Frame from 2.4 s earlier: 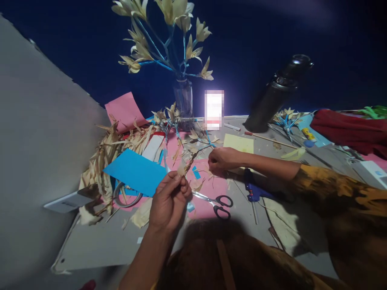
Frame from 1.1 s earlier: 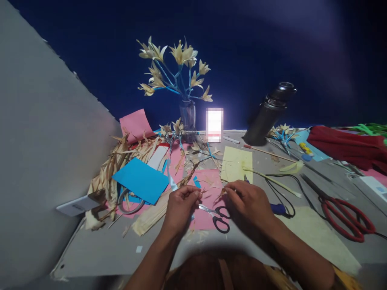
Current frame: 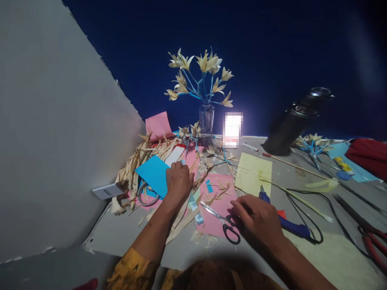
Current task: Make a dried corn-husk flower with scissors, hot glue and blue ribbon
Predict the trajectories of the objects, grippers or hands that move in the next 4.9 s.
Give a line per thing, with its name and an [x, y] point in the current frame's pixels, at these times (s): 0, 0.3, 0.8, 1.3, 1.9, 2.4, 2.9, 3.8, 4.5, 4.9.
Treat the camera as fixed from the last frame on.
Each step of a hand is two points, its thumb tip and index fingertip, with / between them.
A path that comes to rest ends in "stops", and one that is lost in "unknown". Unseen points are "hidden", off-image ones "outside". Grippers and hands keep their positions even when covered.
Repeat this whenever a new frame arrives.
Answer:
light blue ribbon strip: [193, 201] [192, 202] [211, 242] [223, 260] [222, 260] [222, 261] [226, 262] stops
thin corn-husk strip: hidden hidden [230, 203] [228, 206] [225, 208] [226, 205] [219, 231] [212, 207] [222, 207] [226, 207]
left hand: [191, 171]/[188, 174] [182, 173]/[183, 177] [228, 212]/[223, 215] [227, 206]/[224, 207] [223, 209]/[222, 213] [224, 211]/[221, 215] [222, 225]/[217, 226] [216, 222]/[209, 221] [231, 213]/[233, 219] [230, 211]/[233, 221]
right hand: [234, 202]/[237, 209] [234, 202]/[236, 210] [230, 204]/[230, 208] [231, 211]/[231, 214] [229, 212]/[228, 215] [229, 212]/[230, 216] [242, 200]/[240, 203] [216, 198]/[208, 191] [222, 204]/[225, 209] [226, 199]/[226, 203]

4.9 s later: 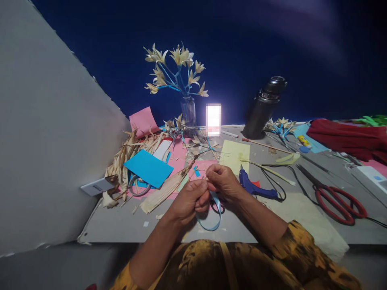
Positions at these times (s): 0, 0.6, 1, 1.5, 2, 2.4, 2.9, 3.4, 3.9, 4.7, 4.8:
thin corn-husk strip: [207, 180] [205, 184] [202, 190] [200, 191] [203, 190] [202, 184] [203, 193] [202, 190] [194, 189] [186, 189] [186, 186]
left hand: [209, 182]/[213, 191] [210, 188]/[215, 195] [208, 191]/[212, 200] [206, 193]/[210, 202] [209, 193]/[212, 205] [209, 194]/[207, 200] [212, 202]/[214, 206] [210, 201]/[201, 207] [193, 187]/[192, 186] [181, 181]/[182, 184] [180, 180]/[182, 183]
right hand: [205, 172]/[208, 179] [202, 178]/[212, 184] [202, 186]/[202, 191] [199, 186]/[195, 189] [198, 183]/[207, 189] [202, 179]/[198, 178] [203, 180]/[200, 183] [204, 174]/[204, 182] [198, 185]/[200, 189] [198, 188]/[199, 192] [198, 189]/[199, 193]

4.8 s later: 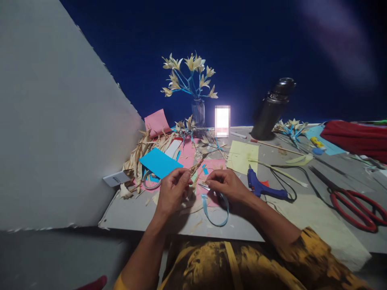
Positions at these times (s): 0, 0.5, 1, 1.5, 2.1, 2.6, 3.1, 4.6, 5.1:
thin corn-husk strip: [196, 180] [198, 179] [206, 179] stops
left hand: [191, 173]/[192, 176] [193, 177]/[191, 185] [210, 184]/[212, 187] [205, 185]/[209, 187] [205, 180]/[210, 182] [205, 181]/[204, 178] [204, 181]/[207, 182] [203, 176]/[200, 180] [206, 179]/[203, 181]
right hand: [207, 183]/[208, 187] [207, 183]/[208, 188] [207, 179]/[208, 182] [206, 179]/[207, 183] [205, 186]/[208, 183] [204, 184]/[208, 185] [206, 182]/[206, 184] [204, 187]/[204, 180] [203, 182]/[205, 187]

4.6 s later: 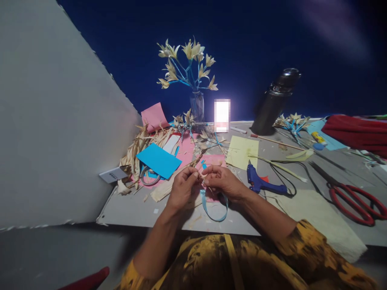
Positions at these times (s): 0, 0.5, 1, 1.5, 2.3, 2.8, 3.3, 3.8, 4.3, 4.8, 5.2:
left hand: [201, 172]/[199, 176] [205, 175]/[202, 177] [197, 170]/[193, 174] [202, 182]/[206, 181] [199, 182]/[205, 187] [194, 182]/[203, 181] [200, 173]/[198, 181] [202, 165]/[200, 171] [206, 168]/[204, 172] [210, 173]/[207, 176] [209, 173]/[206, 176]
right hand: [203, 183]/[203, 175] [202, 178]/[204, 183] [202, 180]/[201, 178] [203, 181]/[206, 180] [205, 184]/[206, 177] [205, 181]/[205, 178] [208, 178]/[205, 178] [211, 170]/[209, 174] stops

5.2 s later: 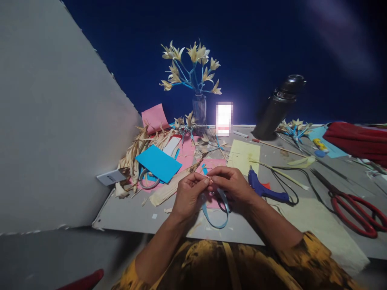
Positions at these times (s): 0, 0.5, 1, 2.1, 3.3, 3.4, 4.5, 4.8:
thin corn-husk strip: [209, 178] [209, 181] [207, 180] [211, 180] [217, 171] [217, 169] [209, 164] [202, 160]
left hand: [211, 180]/[208, 183] [214, 183]/[212, 186] [213, 182]/[212, 190] [215, 183]/[214, 187] [222, 171]/[217, 176] [223, 170]/[218, 177] [210, 160]/[206, 163] [202, 157]/[198, 160]
right hand: [211, 178]/[208, 176] [210, 182]/[210, 182] [210, 182]/[204, 181] [210, 179]/[206, 174] [216, 171]/[217, 174] [217, 170]/[219, 173] [254, 165]/[254, 172] [266, 157]/[267, 165]

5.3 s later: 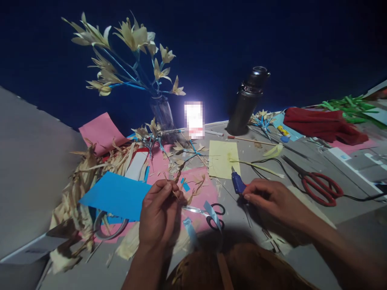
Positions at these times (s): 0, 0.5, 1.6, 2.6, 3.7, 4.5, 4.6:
light blue ribbon strip: [212, 222] [212, 222] [191, 178] [175, 194] stops
thin corn-husk strip: [175, 191] [169, 188] hidden [173, 182] [162, 211] [181, 202] [183, 202]
left hand: [172, 184]/[169, 188] [170, 185]/[167, 186] [181, 244]/[181, 244] [183, 185]/[176, 188] [161, 204]/[158, 205] [179, 194]/[177, 197] [182, 193]/[179, 197]
right hand: [246, 194]/[246, 200] [227, 219]/[227, 222] [198, 190]/[190, 181] [237, 207]/[230, 211] [227, 188]/[229, 191] [258, 194]/[248, 184] [256, 190]/[248, 183]

